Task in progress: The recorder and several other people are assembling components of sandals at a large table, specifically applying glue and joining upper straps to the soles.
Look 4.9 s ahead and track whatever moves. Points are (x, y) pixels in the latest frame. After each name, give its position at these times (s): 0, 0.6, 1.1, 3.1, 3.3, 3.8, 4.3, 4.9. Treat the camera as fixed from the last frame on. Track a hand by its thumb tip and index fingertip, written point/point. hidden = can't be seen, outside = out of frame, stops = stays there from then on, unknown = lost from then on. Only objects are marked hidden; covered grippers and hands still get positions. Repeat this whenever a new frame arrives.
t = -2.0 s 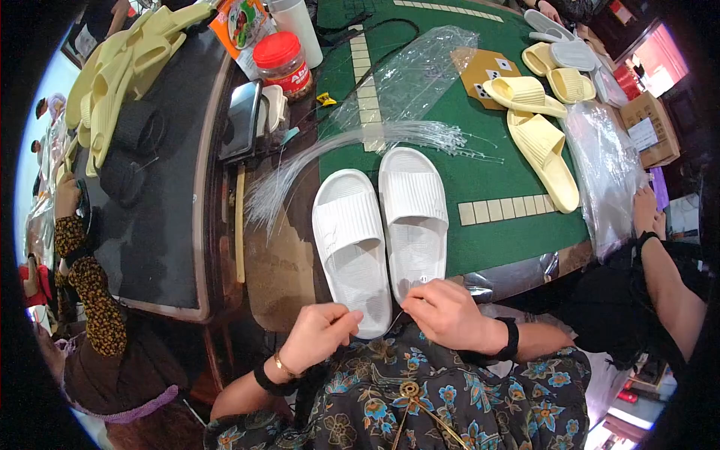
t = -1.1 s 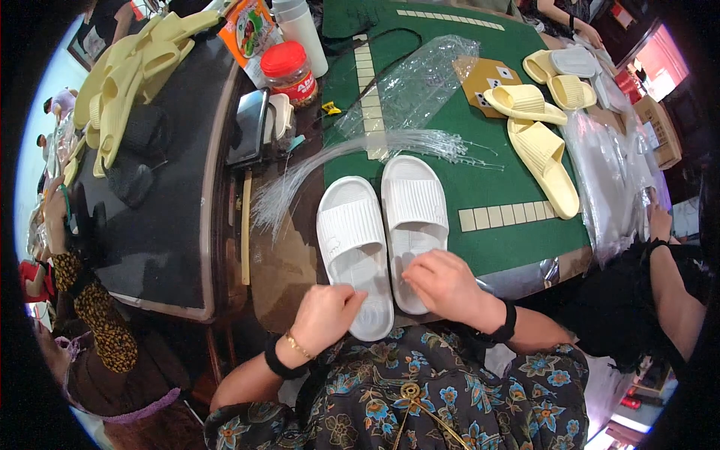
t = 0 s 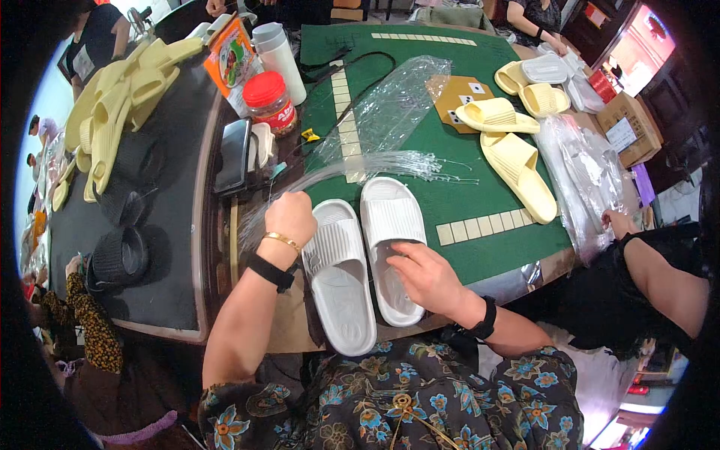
single clear plastic tie: (351, 234) (373, 245) (371, 235) (391, 217) (391, 217) (390, 215) (377, 197) (386, 209)
left hand: (307, 216)/(299, 214) (311, 216)/(307, 217) (339, 206)/(334, 206) (396, 205)/(391, 205) (395, 206)/(389, 205) (395, 204)/(389, 202) (373, 183)/(376, 180) (382, 195)/(379, 198)
right hand: (405, 273)/(395, 260) (420, 258)/(416, 247) (396, 279)/(391, 265) (380, 267)/(385, 265) (378, 264)/(382, 262) stops

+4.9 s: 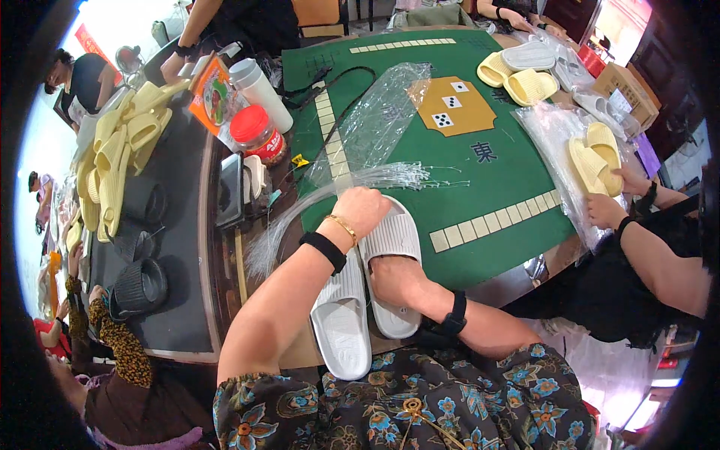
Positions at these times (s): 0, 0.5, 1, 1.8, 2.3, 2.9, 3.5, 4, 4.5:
white slide sandal (right foot): (393, 258) (393, 274) stops
single clear plastic tie: (379, 223) (361, 226) (350, 219) (349, 234) (348, 228) (348, 233) (345, 235) (355, 232) (364, 229)
left hand: (374, 210)/(372, 213) (353, 212)/(348, 212) (344, 225)/(343, 216) (343, 238)/(341, 235) (345, 238)/(337, 225) (346, 241)/(333, 217) (341, 240)/(329, 216) (351, 234)/(343, 217) (361, 233)/(350, 209)
right hand: (378, 276)/(379, 274) (398, 278)/(389, 267) (359, 218)/(355, 220) (361, 219)/(358, 215) (358, 225)/(356, 223) (357, 229)/(352, 226) (355, 236)/(351, 232) (362, 235)/(361, 233) (367, 226)/(366, 227)

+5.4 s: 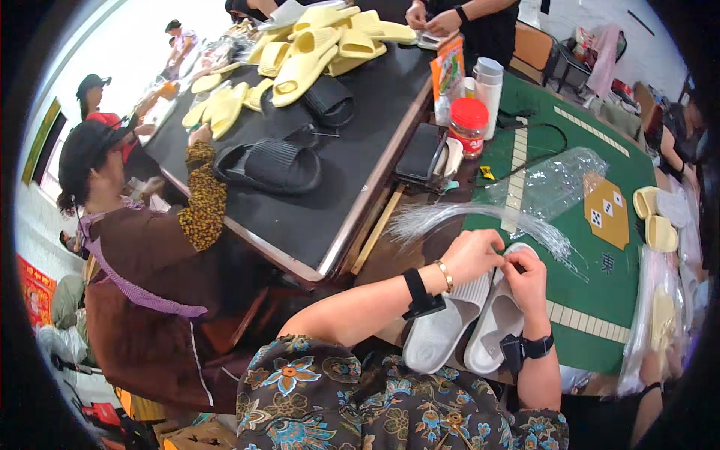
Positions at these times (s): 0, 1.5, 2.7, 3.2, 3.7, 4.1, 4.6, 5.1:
black slide sandal (left foot): (271, 168) (488, 331) (463, 300) stops
black slide sandal (right foot): (240, 165) (547, 286) (551, 294) (517, 303) (503, 312) stops
bundle of clear plastic ties: (484, 210) (484, 210) (484, 210) (484, 210) (481, 209) (481, 207) (504, 211) (507, 212)
single clear plastic tie: hidden hidden hidden hidden hidden hidden (563, 206) (575, 220)
left hand: (497, 262)/(496, 247) (433, 351)/(497, 332) (410, 285)/(396, 232) (478, 262)/(498, 232) (461, 301)/(466, 261) (445, 296)/(452, 263) (472, 254)/(478, 226) (472, 214)/(470, 208)
right hand: (505, 262)/(506, 261) (559, 278)/(552, 273) (578, 296)/(569, 293) (540, 275)/(545, 269) (544, 245)/(551, 238) (558, 196)/(558, 196) (585, 193)/(582, 195) (599, 204)/(595, 208)

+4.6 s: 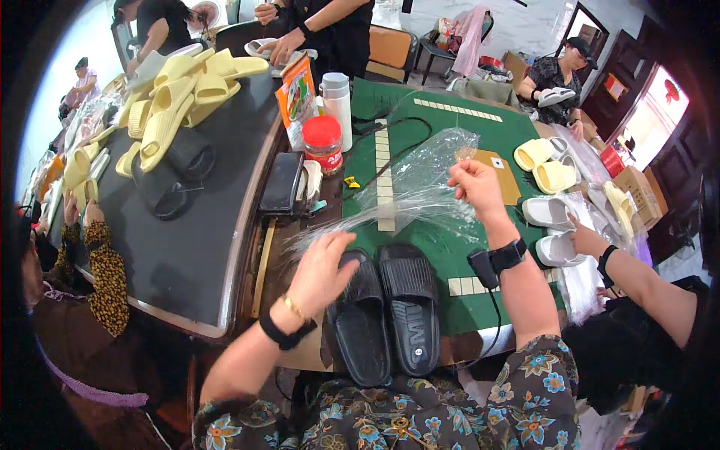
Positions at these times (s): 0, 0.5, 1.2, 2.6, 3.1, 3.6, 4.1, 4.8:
bundle of clear plastic ties: (377, 214) (383, 213) (361, 206) stops
single clear plastic tie: (433, 190) (453, 197) (407, 291) (376, 384) (379, 317) (338, 271) (374, 254) (378, 255)
left hand: (354, 265)/(351, 238) (348, 226)/(345, 222) (400, 284)/(403, 272) (363, 385)/(346, 402) (363, 324)/(353, 338) (322, 265)/(312, 270) (330, 261)/(325, 261) (371, 261)/(364, 260)
right hand: (453, 170)/(451, 173) (473, 174)/(471, 179) (416, 303)/(419, 300) (406, 385)/(406, 380) (404, 322)/(401, 310) (434, 242)/(436, 233) (412, 236)/(409, 231) (388, 254)/(385, 248)

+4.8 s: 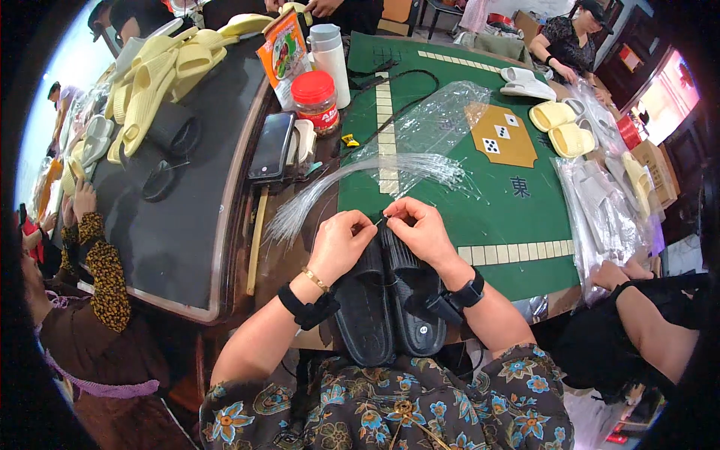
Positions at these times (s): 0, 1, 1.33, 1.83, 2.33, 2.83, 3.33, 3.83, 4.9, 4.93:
black slide sandal (left foot): (364, 298) (364, 298) (364, 298) (364, 298) (364, 298) (582, 229) (594, 212) stops
black slide sandal (right foot): (414, 290) (414, 290) (414, 290) (406, 284) (422, 267) (567, 167) (556, 164) stops
yellow slide sandal (left foot): (144, 96) (144, 96) (144, 96) (144, 96) (125, 108) (167, 128) (396, 268) (415, 258) (364, 283) (364, 284)
yellow slide sandal (right foot): hidden hidden (155, 69) (155, 69) (141, 74) (248, 49) (426, 315) (473, 201) (421, 272) (413, 278)
left hand: (372, 229)/(365, 227) (375, 233)/(372, 229) (375, 235)/(372, 232) (177, 126)/(186, 133) (101, 165)/(107, 158) (130, 204)/(134, 193) (351, 232)/(349, 204) (377, 295)/(375, 281) (349, 251)/(339, 212) (351, 259)/(340, 218)
right hand: (391, 220)/(388, 214) (388, 226)/(387, 222) (387, 232)/(387, 229) (425, 234)/(425, 210) (442, 245)/(433, 212) (585, 181)/(597, 160) (401, 258)/(405, 214) (499, 194)/(481, 185) (450, 221)/(446, 214) (447, 226)/(444, 219)

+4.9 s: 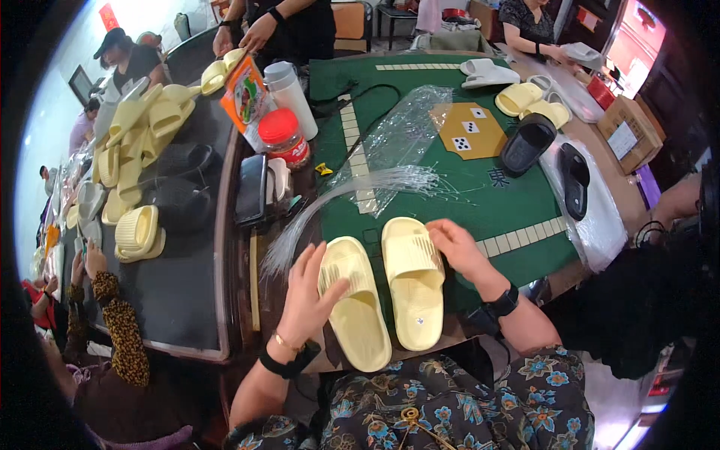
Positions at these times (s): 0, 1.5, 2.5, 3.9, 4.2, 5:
yellow slide sandal (left foot): (354, 303) (338, 302) stops
bundle of clear plastic ties: (349, 186) (349, 186) (354, 218) (346, 179) (330, 189) (330, 189)
single clear plastic tie: hidden hidden (543, 181) (483, 216) (431, 241) (375, 332)
left hand: (341, 281)/(323, 245) (361, 284)/(376, 278) (337, 247)/(333, 231) (343, 215)/(336, 196) (358, 270)/(369, 250) (318, 319)/(327, 337)
right hand: (430, 231)/(427, 224) (419, 287)/(416, 284) (568, 190)/(564, 184) (512, 212)/(507, 211) (443, 265)/(443, 262) (426, 327)/(428, 324)

